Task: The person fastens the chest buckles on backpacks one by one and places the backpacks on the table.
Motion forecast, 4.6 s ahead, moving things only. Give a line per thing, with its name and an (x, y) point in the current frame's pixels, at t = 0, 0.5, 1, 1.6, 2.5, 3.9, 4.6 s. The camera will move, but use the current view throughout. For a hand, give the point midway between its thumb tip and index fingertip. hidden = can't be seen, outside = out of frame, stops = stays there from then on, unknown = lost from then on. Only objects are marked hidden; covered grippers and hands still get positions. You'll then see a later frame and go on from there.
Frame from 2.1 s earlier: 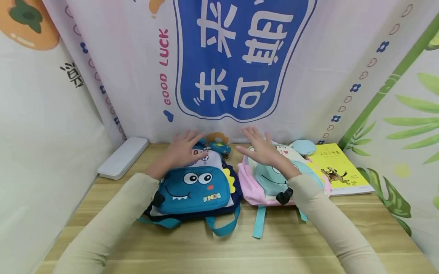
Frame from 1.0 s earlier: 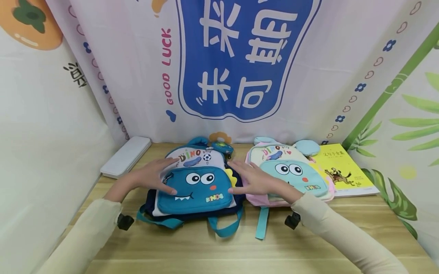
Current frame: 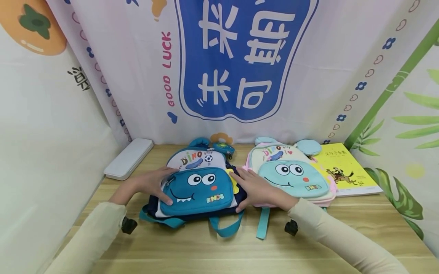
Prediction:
blue dinosaur backpack: (196, 183) (195, 184) (192, 181) (191, 181) (193, 178) (199, 174) (202, 168)
right hand: (226, 190) (225, 188) (217, 181) (217, 174) (216, 168) (209, 149) (196, 138)

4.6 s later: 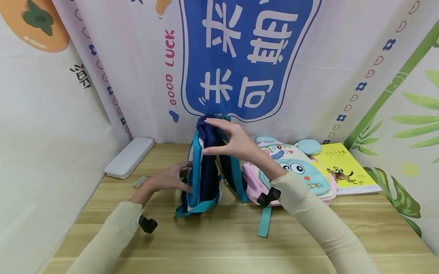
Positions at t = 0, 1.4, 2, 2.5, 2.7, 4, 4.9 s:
blue dinosaur backpack: (204, 166) (194, 165) (193, 167) (185, 166) (181, 165) (166, 164) (168, 165)
left hand: (191, 175) (165, 130) (176, 130) (166, 132) (160, 134) (136, 138) (139, 138)
right hand: (200, 135) (177, 135) (177, 136) (189, 140) (196, 146) (220, 150) (201, 181)

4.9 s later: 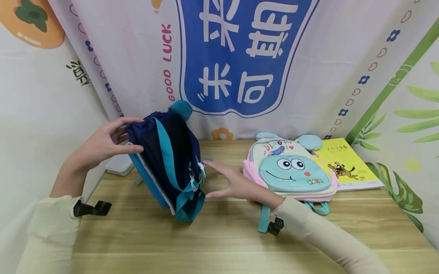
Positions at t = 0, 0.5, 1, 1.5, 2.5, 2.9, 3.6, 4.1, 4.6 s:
blue dinosaur backpack: (166, 161) (168, 162) (177, 165) (183, 167) (189, 172) (190, 173) stops
left hand: (137, 135) (136, 141) (143, 149) (145, 155) (144, 177) (145, 183) (148, 184) stops
right hand: (200, 178) (197, 181) (202, 184) (204, 186) unknown

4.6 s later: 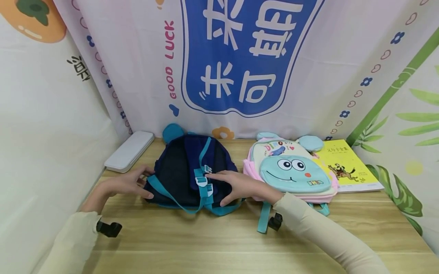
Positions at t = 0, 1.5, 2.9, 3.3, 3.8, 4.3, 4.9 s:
left hand: (148, 183) (206, 163) (191, 174) (190, 176) stops

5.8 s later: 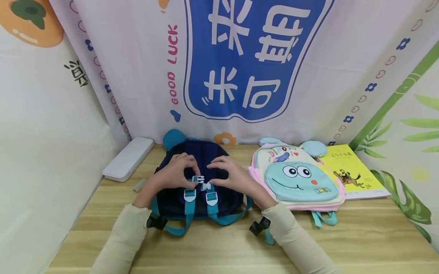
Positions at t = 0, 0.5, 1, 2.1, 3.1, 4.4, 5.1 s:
left hand: (192, 181) (193, 181) (192, 182) (186, 176) (180, 170) (181, 172) (186, 175)
right hand: (203, 174) (203, 179) (203, 184) (198, 184) (188, 191) (192, 191) (195, 186)

